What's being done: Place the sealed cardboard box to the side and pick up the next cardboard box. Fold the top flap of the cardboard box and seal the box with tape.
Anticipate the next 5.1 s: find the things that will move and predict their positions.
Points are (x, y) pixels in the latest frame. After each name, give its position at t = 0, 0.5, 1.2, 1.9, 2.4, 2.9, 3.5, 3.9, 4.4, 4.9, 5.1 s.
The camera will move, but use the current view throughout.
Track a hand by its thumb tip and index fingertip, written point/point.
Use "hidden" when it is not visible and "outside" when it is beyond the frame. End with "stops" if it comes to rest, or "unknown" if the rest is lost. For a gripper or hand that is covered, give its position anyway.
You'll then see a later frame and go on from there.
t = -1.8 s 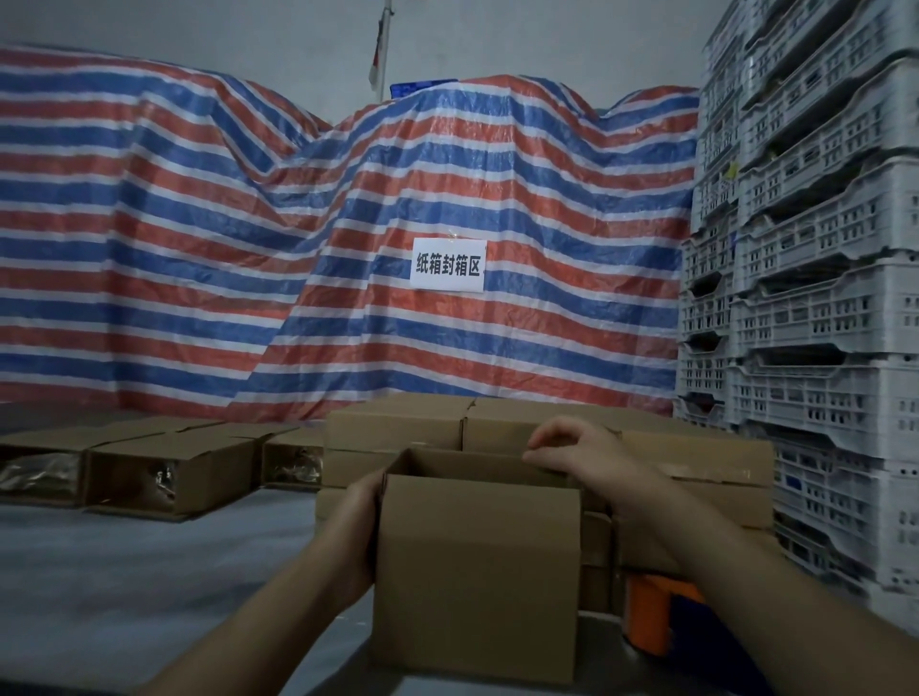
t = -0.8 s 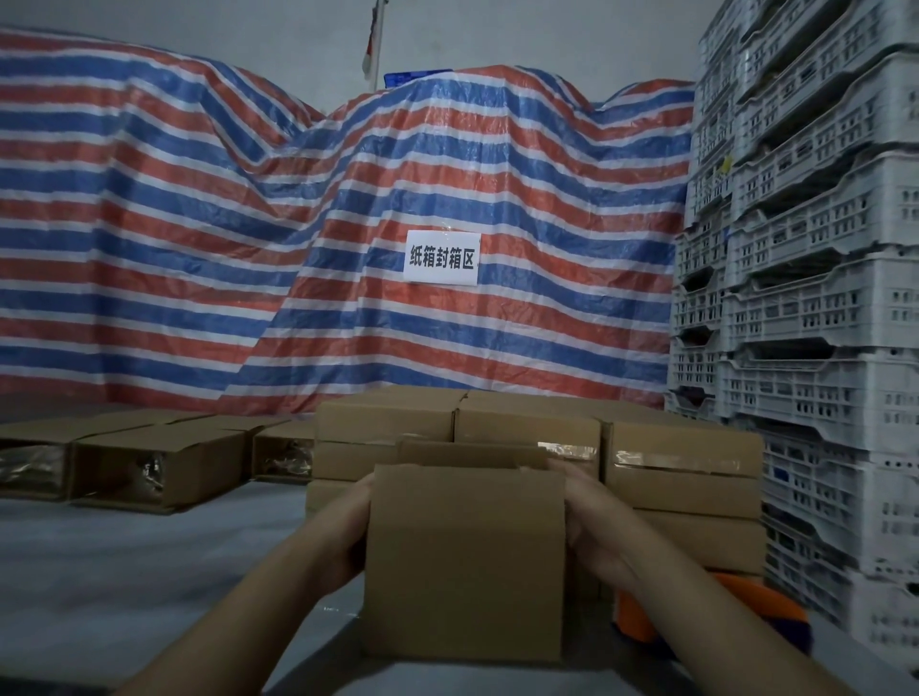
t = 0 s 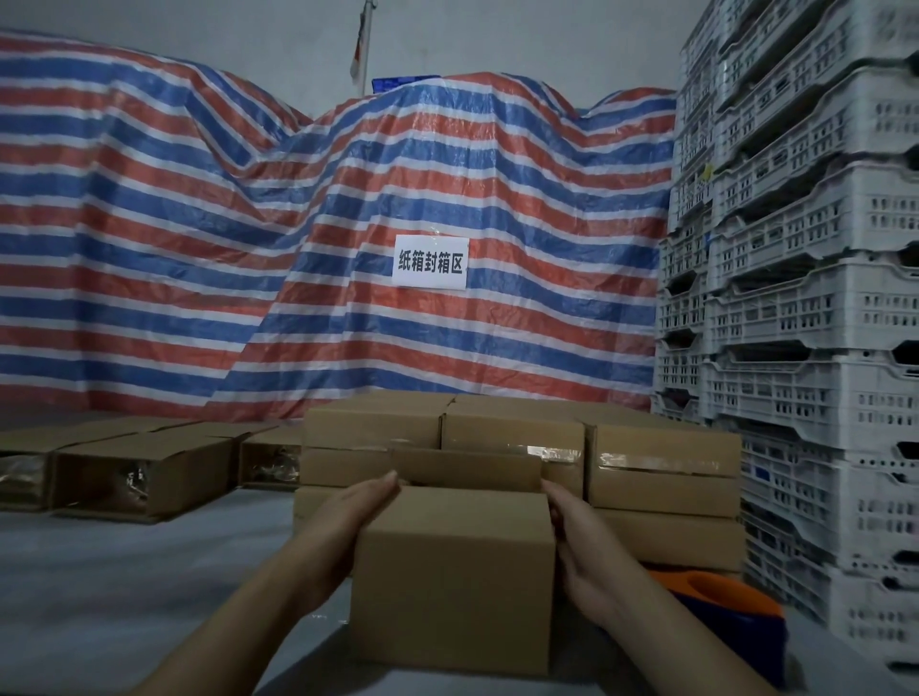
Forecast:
brown cardboard box: (454, 571) (454, 578) (456, 580) (451, 585) (454, 586) stops
blue and orange tape dispenser: (714, 621) (714, 621) (714, 621) (678, 619) (634, 496) (495, 446) (492, 449) (515, 457) (492, 469) stops
left hand: (401, 472)/(415, 485) (400, 488)/(383, 451) (411, 474)/(424, 477) (505, 512)/(492, 511) (461, 434)/(471, 477) (385, 412)/(436, 451) (413, 454)/(425, 453) (382, 460)/(387, 455) (350, 476)/(349, 489) (369, 525)/(372, 539) (372, 525)/(371, 548)
right hand: (528, 477)/(508, 480) (508, 505)/(518, 471) (518, 504)/(514, 507) (644, 597)/(696, 631) (636, 419)/(637, 493) (460, 377)/(473, 410) (453, 379)/(469, 411) (470, 398)/(487, 426) (431, 418)/(462, 438) (426, 427)/(455, 445) (424, 427)/(452, 444)

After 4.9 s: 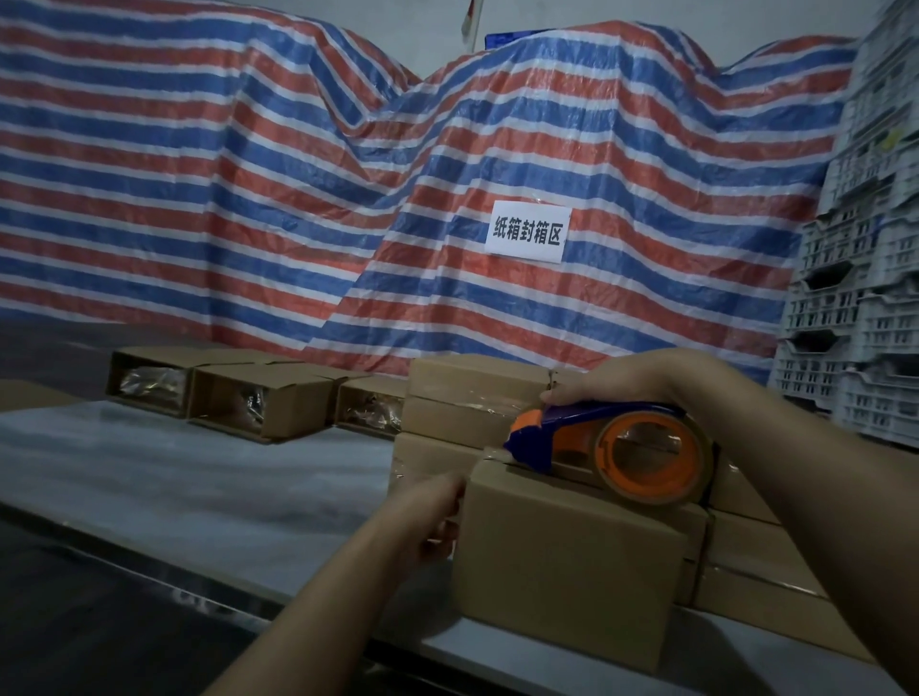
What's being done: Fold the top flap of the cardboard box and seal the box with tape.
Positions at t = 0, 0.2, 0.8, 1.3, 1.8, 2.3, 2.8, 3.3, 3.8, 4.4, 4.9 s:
blue and orange tape dispenser: (613, 449) (613, 450) (609, 450) (738, 485) (737, 484) (809, 538) (842, 533) (837, 522) (875, 632) (908, 690) outside
left hand: (471, 480)/(472, 495) (474, 481)/(470, 503) (499, 450)/(491, 479) (503, 453)/(495, 489) (625, 513)/(583, 477) (655, 534)/(589, 507) (724, 557)/(675, 505) (727, 558)/(683, 503) (714, 562)/(690, 528) (705, 558)/(690, 526) (703, 472)/(675, 402)
right hand: (539, 391)/(567, 415) (538, 391)/(563, 414) (540, 391)/(574, 416) (640, 420)/(689, 446) (639, 422)/(691, 443) (698, 455)/(740, 490) (732, 445)/(768, 497) (730, 498)/(765, 481) (774, 542)/(866, 598) (816, 628)/(896, 663) (678, 414)/(649, 434)

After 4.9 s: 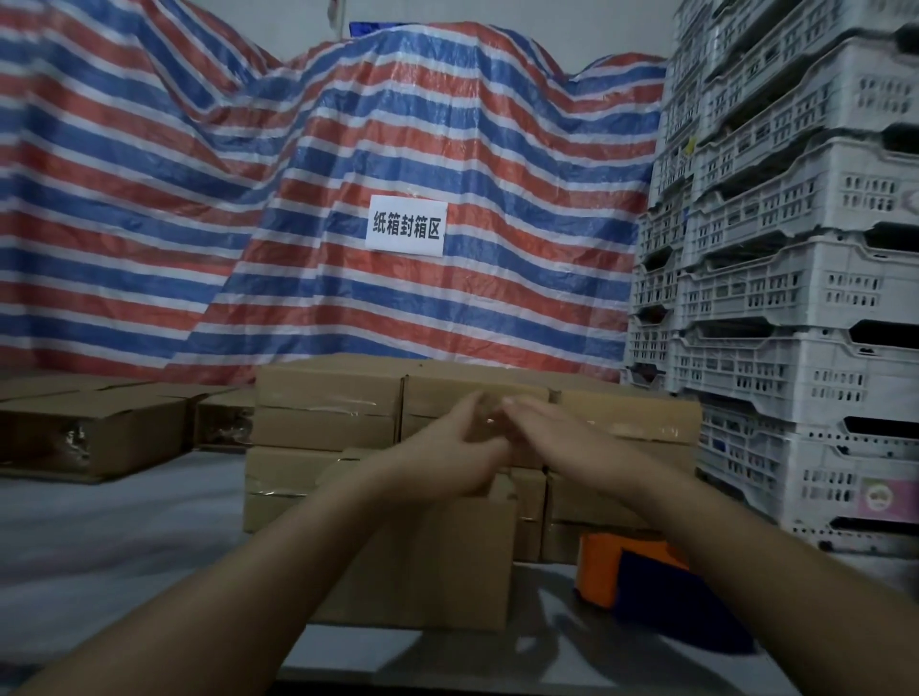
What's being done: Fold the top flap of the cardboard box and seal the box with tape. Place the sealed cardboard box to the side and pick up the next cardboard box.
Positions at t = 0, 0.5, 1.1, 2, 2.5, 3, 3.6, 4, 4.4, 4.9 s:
brown cardboard box: (414, 542) (414, 539) (428, 304) (372, 288) (371, 335) stops
brown cardboard box: (89, 433) (89, 433) (89, 433) (89, 433) (89, 433) (89, 433) (89, 433) (89, 433) (76, 433) (72, 420)
left hand: (520, 442)/(504, 382) (342, 450)/(346, 432) (353, 240)/(365, 266) (337, 258)/(333, 270) (345, 301)/(330, 321) (327, 273)/(323, 305) (151, 237)/(173, 282) (4, 390)/(32, 430) outside/(6, 414) outside/(7, 380)
right hand: (502, 393)/(479, 414) (502, 422)/(479, 411) (492, 280)/(509, 274) (407, 269)/(404, 273) (406, 312)/(397, 325) (408, 300)/(402, 312) (276, 216)/(274, 239) (107, 367)/(133, 358) (87, 429)/(104, 416) (126, 396)/(135, 396)

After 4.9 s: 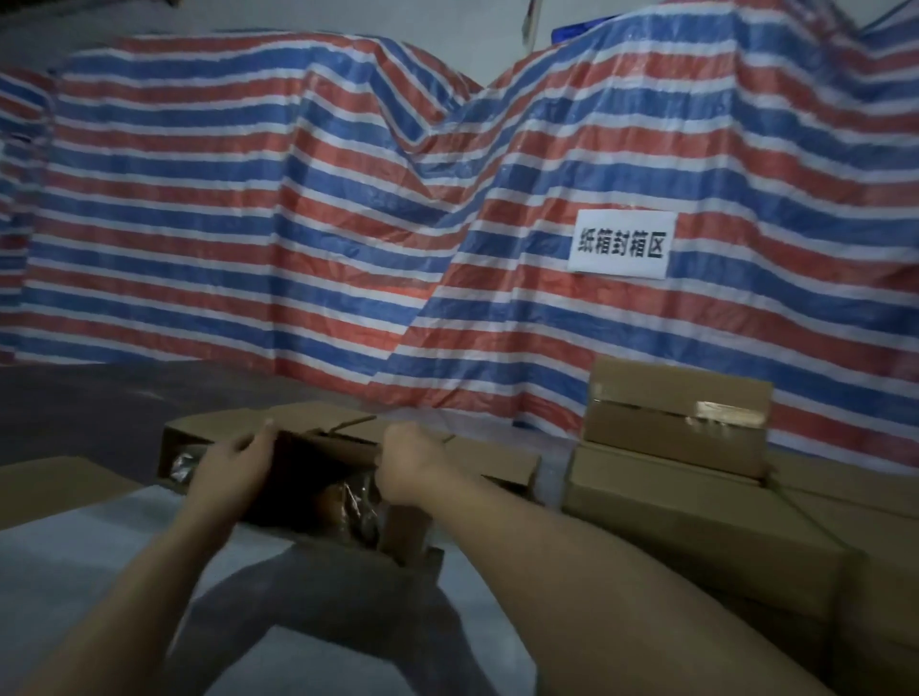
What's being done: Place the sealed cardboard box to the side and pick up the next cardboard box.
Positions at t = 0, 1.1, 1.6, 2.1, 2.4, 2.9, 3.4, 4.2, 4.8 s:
brown cardboard box: (330, 492) outside outside outside outside outside outside outside outside
left hand: (271, 416)/(280, 442) outside outside outside outside/(899, 694) outside outside outside outside
right hand: (383, 474)/(390, 472) outside outside outside outside outside outside outside outside

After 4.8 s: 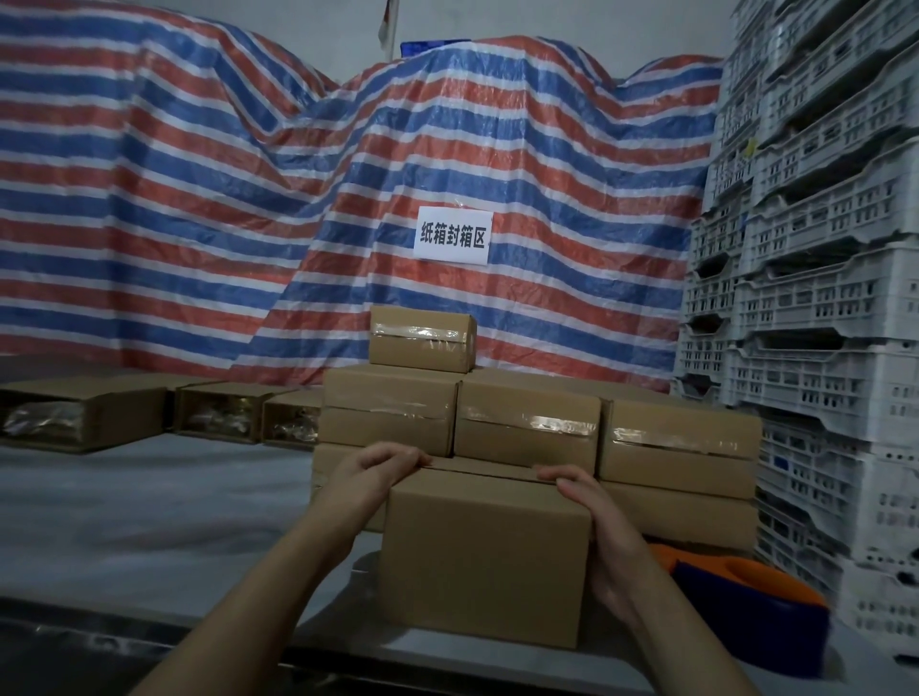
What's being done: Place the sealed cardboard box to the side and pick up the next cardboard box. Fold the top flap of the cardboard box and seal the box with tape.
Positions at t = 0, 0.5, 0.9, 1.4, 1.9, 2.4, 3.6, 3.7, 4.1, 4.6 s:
blue and orange tape dispenser: (740, 606) (740, 606) (721, 614) (719, 609) (561, 381) (491, 414) (497, 430) (488, 430) (480, 440) (489, 440)
left hand: (417, 448)/(434, 456) (541, 492)/(530, 461) (540, 513)/(525, 462) (551, 488)/(526, 474) (453, 376)/(493, 429) (445, 383)/(473, 411) (381, 430)/(385, 457) (376, 440)/(378, 464) (391, 491)/(392, 502) (373, 430)/(379, 464)
right hand: (554, 478)/(531, 475) (555, 475)/(534, 481) (640, 546)/(661, 531) (662, 572)/(725, 603) (560, 305)/(560, 369) (499, 344)/(505, 386) (466, 377)/(494, 402) (459, 380)/(482, 401) (453, 390)/(473, 408) (456, 384)/(474, 406)

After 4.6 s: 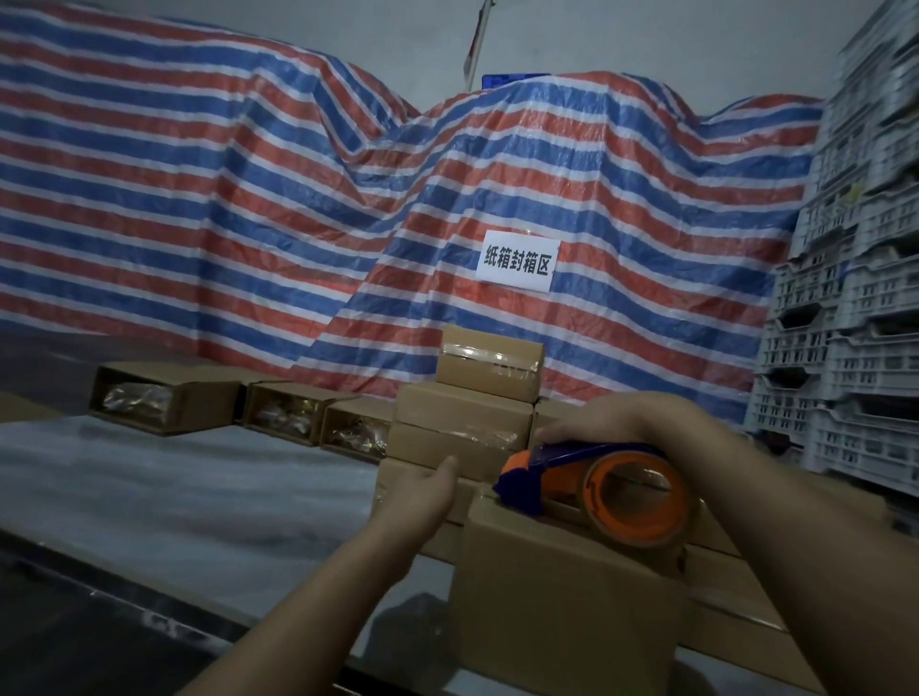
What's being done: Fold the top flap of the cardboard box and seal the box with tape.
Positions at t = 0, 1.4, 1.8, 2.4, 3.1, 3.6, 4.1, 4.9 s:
blue and orange tape dispenser: (599, 489) (785, 542) (832, 615) (869, 610) (812, 685) outside stops
brown cardboard box: (566, 596) (559, 609) (553, 609) (549, 608) (552, 606) (555, 606) (552, 602) (593, 545)
left hand: (448, 454)/(450, 490) (640, 576)/(586, 534) (672, 584)/(597, 557) (707, 609)/(680, 535) (711, 613)/(673, 538) (716, 629)/(668, 488) (680, 647)/(659, 479) (546, 497)/(532, 445)
right hand: (536, 417)/(555, 443) (675, 460)/(708, 491) (698, 509)/(762, 562) (704, 508)/(755, 535) (740, 619)/(803, 669) (748, 500)/(718, 533) (669, 510)/(630, 502) (681, 527)/(681, 477)

